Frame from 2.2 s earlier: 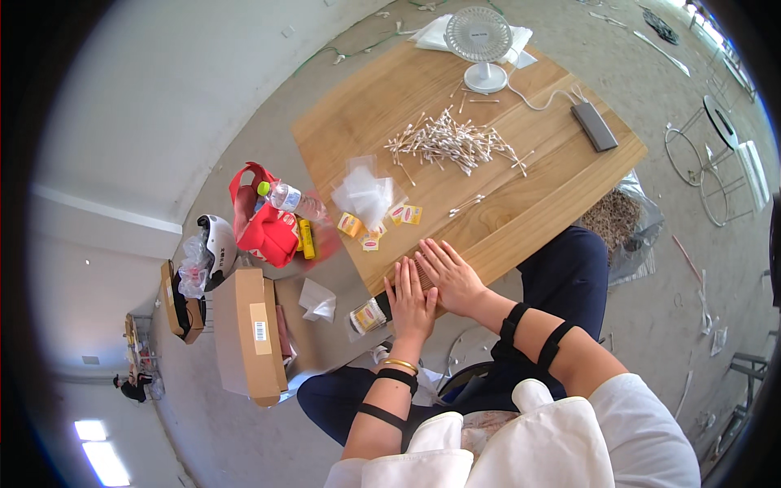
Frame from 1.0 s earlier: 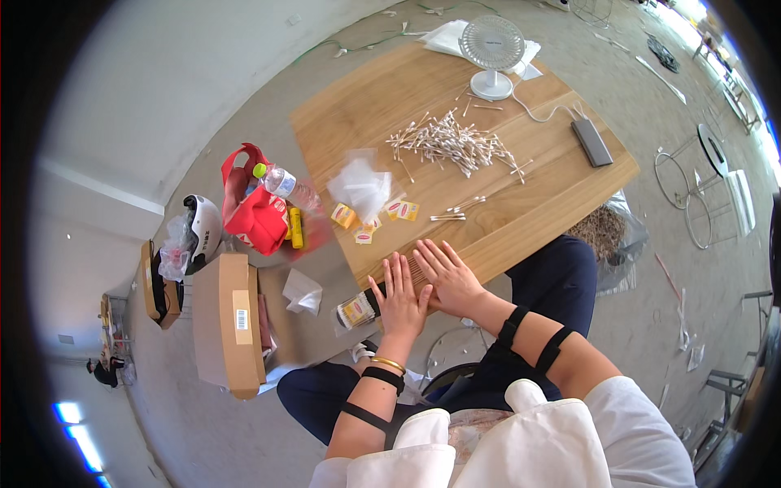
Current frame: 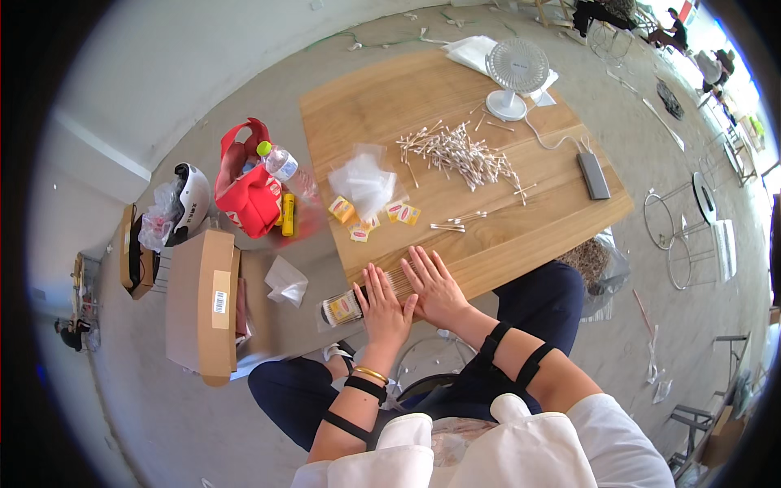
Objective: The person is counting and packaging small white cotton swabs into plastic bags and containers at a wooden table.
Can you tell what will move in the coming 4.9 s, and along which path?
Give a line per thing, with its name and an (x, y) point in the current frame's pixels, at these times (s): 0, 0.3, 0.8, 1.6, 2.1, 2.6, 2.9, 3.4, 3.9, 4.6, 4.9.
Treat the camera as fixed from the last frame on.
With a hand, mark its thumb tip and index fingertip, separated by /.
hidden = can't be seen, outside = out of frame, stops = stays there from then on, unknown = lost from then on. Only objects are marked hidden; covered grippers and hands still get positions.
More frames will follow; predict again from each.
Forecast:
row of cotton swabs: (398, 279) (399, 281) (403, 283) (402, 281) (402, 282) (401, 282) (404, 283) (403, 281) (371, 297) (365, 300) hidden
left hand: (416, 295)/(377, 268) (416, 299)/(377, 273) (408, 323)/(392, 297) (412, 317)/(391, 289) (412, 318)/(390, 286) (408, 318)/(388, 281) (413, 301)/(387, 271) (354, 287)/(323, 272) (321, 289)/(337, 307) stops

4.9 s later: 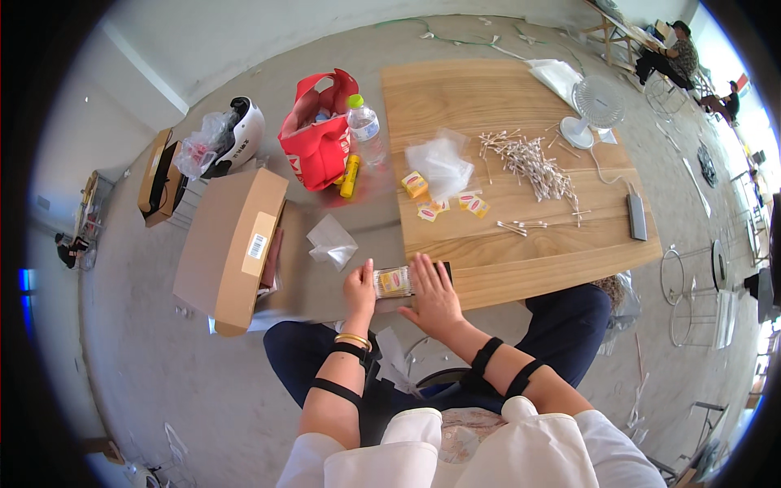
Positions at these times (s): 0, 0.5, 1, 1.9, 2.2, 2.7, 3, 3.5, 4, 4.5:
left hand: (369, 259)/(370, 276) (330, 263)/(335, 269) (467, 272)/(465, 264) (490, 278)/(483, 249) (484, 277)/(480, 245) (479, 271)/(481, 239) (483, 272)/(485, 241) (481, 271)/(483, 239) (485, 272)/(482, 235) (482, 272)/(477, 235)
right hand: (399, 309)/(415, 263) (486, 250)/(498, 225) (525, 226)/(526, 220) (470, 161)/(477, 146) (475, 176)/(484, 161) (491, 218)/(496, 199) (483, 179)/(495, 175) (495, 209)/(500, 200) (503, 234)/(505, 229) (495, 232)/(491, 225)

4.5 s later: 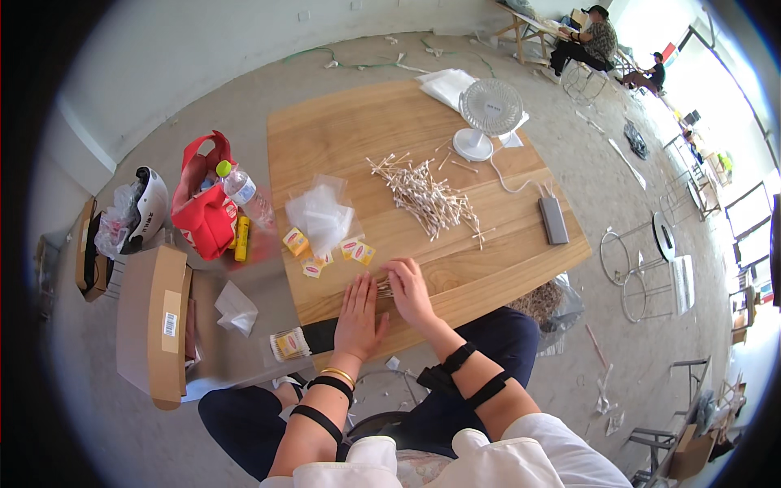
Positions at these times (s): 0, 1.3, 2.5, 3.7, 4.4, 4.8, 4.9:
right hand: (390, 273)/(385, 267) (386, 285)/(381, 278) (437, 247)/(439, 242) (434, 261)/(435, 257) (391, 280)/(386, 268) (406, 282)/(405, 268) (407, 285)/(407, 270)

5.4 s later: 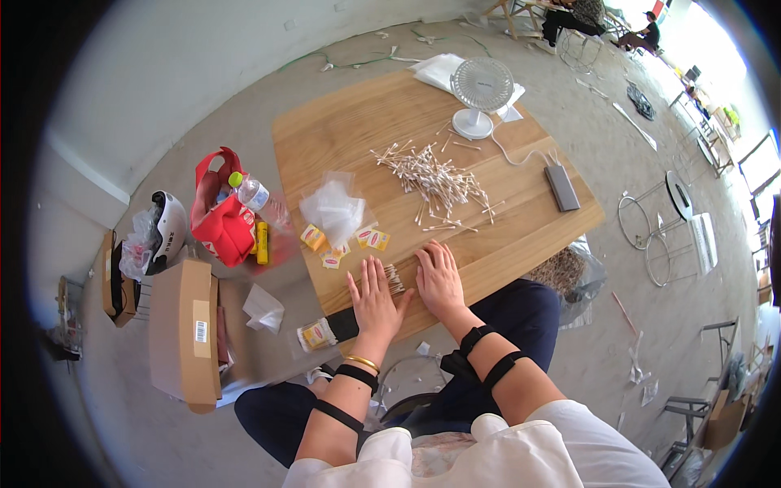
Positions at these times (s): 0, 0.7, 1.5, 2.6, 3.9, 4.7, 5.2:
small bunch of cotton swabs: (390, 279) (388, 287) (386, 295) (381, 291) (384, 282) (389, 286) (381, 289)
right hand: (421, 268)/(419, 252) (419, 271)/(419, 251) (415, 274)/(419, 251) (415, 272)/(418, 250) (415, 271)/(418, 250) (388, 262)/(382, 247) (392, 277)/(388, 269)

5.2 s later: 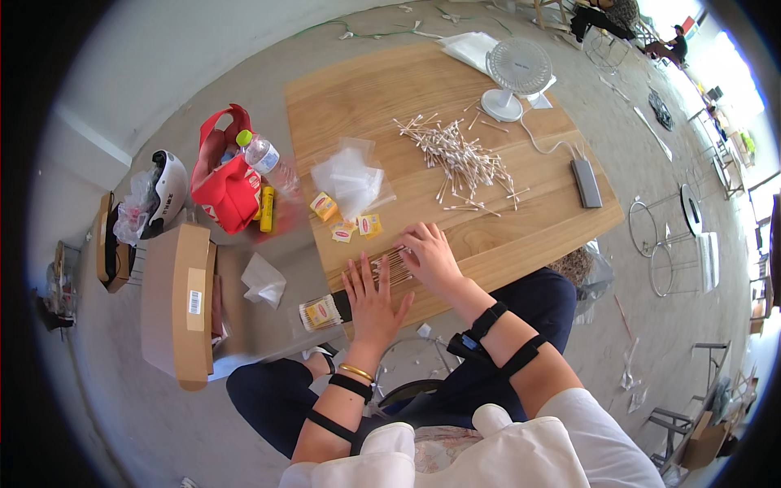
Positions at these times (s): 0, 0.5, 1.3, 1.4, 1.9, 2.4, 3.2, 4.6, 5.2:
left hand: (410, 296)/(382, 258) (407, 298)/(378, 259) (412, 293)/(378, 258) (411, 293)/(378, 259) (409, 294)/(380, 260) (406, 293)/(380, 261) (404, 292)/(365, 262) (407, 320)/(380, 288) (404, 314)/(378, 282)
right hand: (404, 256)/(400, 247) (439, 234)/(443, 217) (393, 291)/(395, 249) (394, 290)/(396, 250) (453, 226)/(454, 214) (409, 249)/(409, 246) (394, 301)/(403, 252) (388, 296)/(397, 252) unknown

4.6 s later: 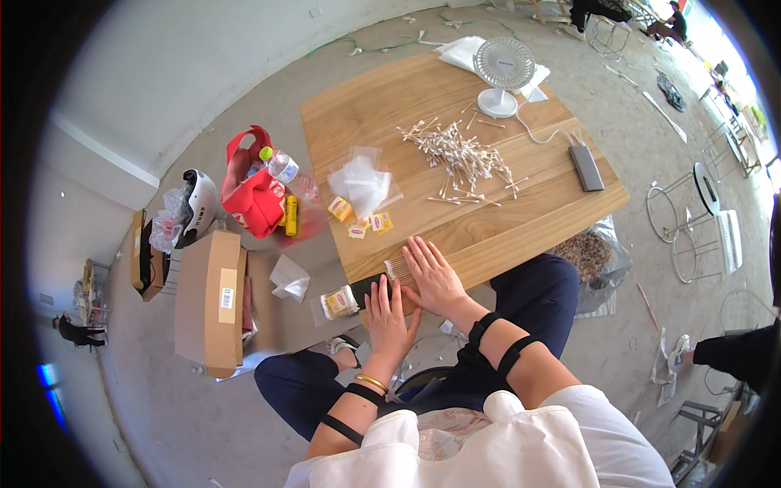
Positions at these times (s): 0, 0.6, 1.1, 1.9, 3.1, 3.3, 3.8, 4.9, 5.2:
left hand: (420, 309)/(394, 280) (416, 303)/(392, 274) (413, 296)/(389, 269) (415, 292)/(391, 266) (409, 273)/(389, 248) (420, 254)/(402, 227) (408, 299)/(375, 271) (416, 317)/(401, 285) (418, 313)/(400, 282)

